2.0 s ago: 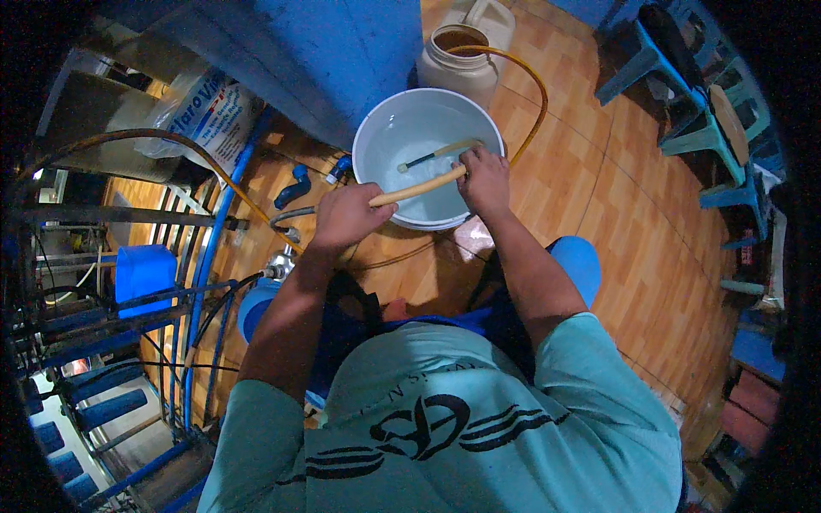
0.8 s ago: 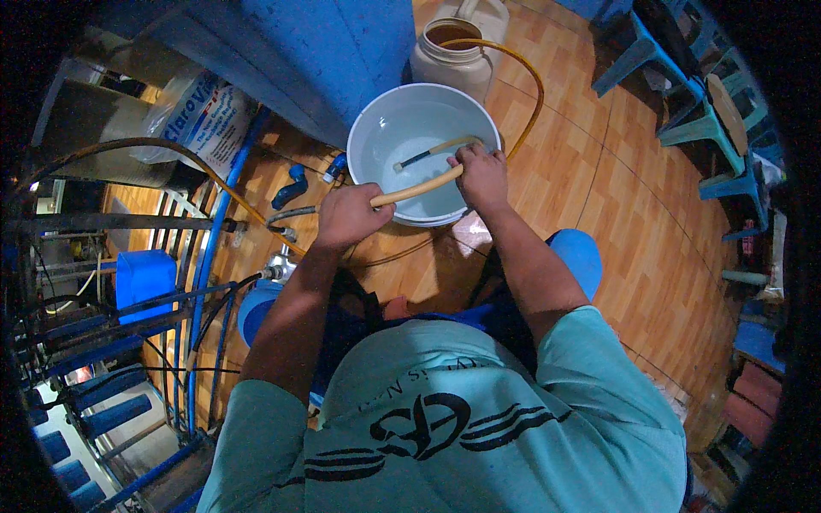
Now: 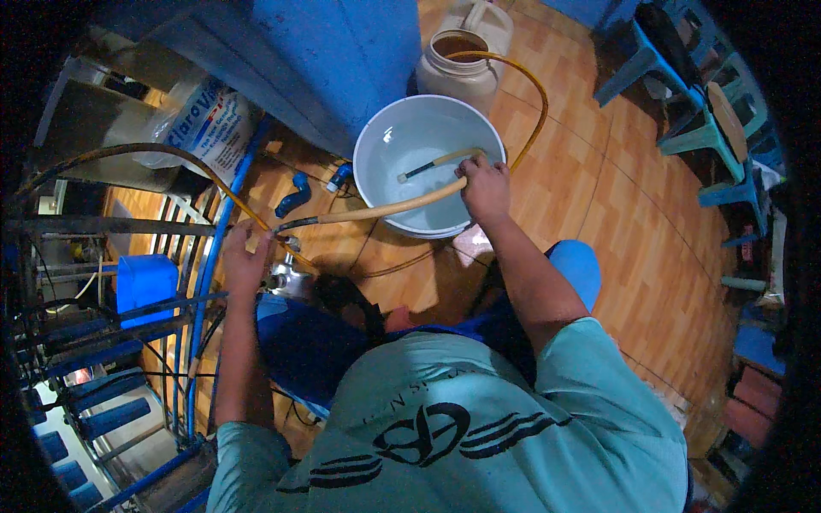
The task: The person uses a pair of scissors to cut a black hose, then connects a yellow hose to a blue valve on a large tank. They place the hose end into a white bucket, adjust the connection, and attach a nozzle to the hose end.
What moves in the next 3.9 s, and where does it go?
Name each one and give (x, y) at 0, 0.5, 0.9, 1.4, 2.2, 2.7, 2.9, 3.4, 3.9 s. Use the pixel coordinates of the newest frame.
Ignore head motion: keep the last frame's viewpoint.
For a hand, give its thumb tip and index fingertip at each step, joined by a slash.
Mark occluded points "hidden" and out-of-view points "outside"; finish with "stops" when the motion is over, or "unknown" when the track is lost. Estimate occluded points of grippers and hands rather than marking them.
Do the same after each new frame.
left hand: (272, 235)/(257, 220) (280, 234)/(269, 226) (282, 235)/(272, 228) (283, 234)/(275, 229) (283, 237)/(275, 231) (293, 242)/(281, 230) (297, 242)/(282, 224) (292, 239)/(276, 217) (290, 240)/(276, 219)

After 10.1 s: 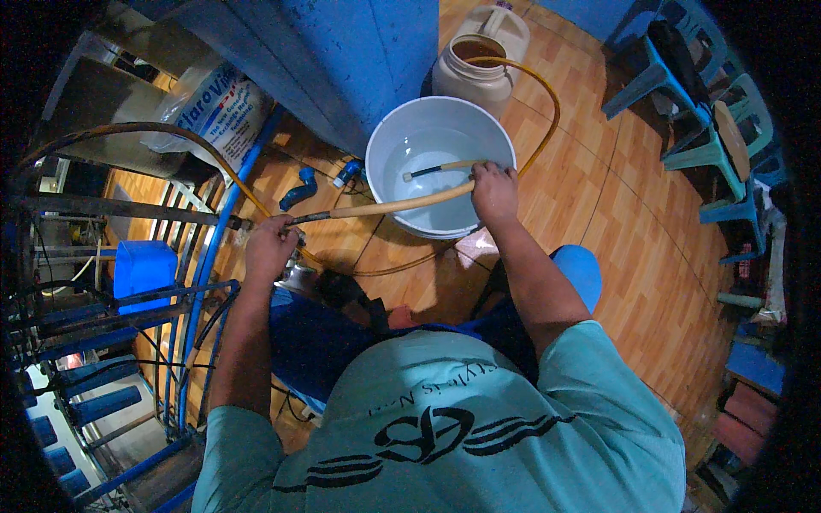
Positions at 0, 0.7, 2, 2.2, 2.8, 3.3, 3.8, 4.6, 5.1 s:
beige hose with dark ends: (418, 201) (418, 202) (418, 201) (418, 202) (418, 202) (419, 196) (431, 183) (423, 177) (422, 176)
left hand: (295, 232)/(289, 221) (295, 231)/(289, 221) (294, 231)/(289, 222) (294, 231)/(289, 222) (294, 231)/(289, 222) (301, 223)/(290, 199) (412, 198)/(404, 188) (317, 220)/(306, 185) (280, 240)/(269, 223)
right hand: (477, 176)/(477, 172) (476, 177)/(477, 173) (476, 177)/(477, 172) (476, 178)/(476, 172) (475, 176)/(477, 172) (478, 176)/(476, 167) (480, 172)/(477, 166) (487, 164)/(482, 157) (488, 158)/(486, 151)

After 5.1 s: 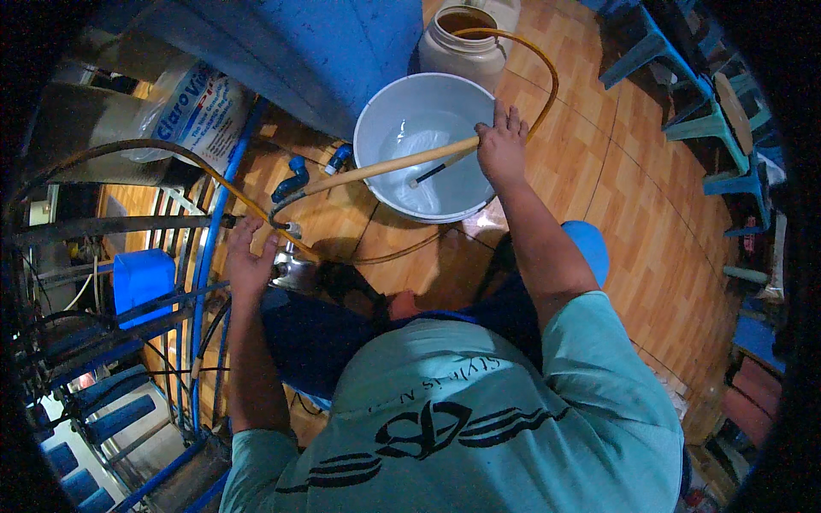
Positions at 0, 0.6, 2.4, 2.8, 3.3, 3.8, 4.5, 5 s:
left hand: (272, 238)/(259, 221) (275, 239)/(266, 228) (280, 244)/(271, 234) stops

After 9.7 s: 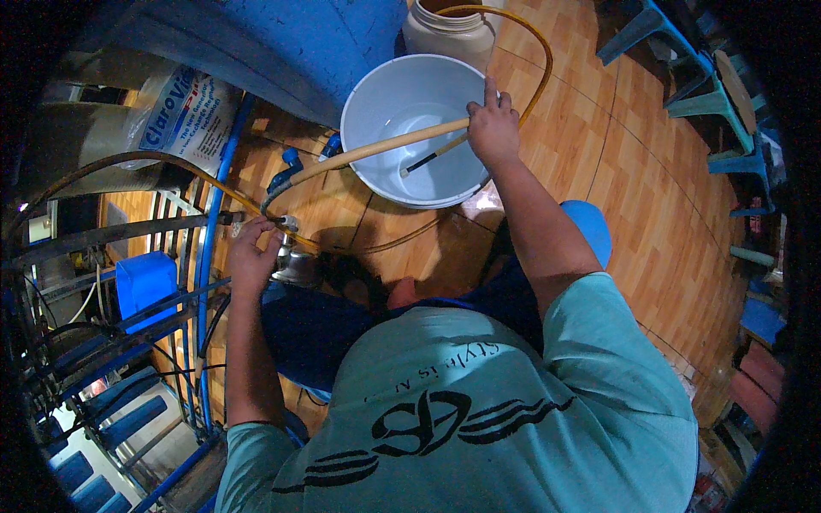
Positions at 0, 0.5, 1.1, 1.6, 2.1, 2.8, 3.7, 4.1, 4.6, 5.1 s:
beige hose with dark ends: (405, 139) (405, 138) (405, 138) (405, 127) (406, 130) (404, 124) (399, 123) (398, 125) (402, 124) (401, 133)

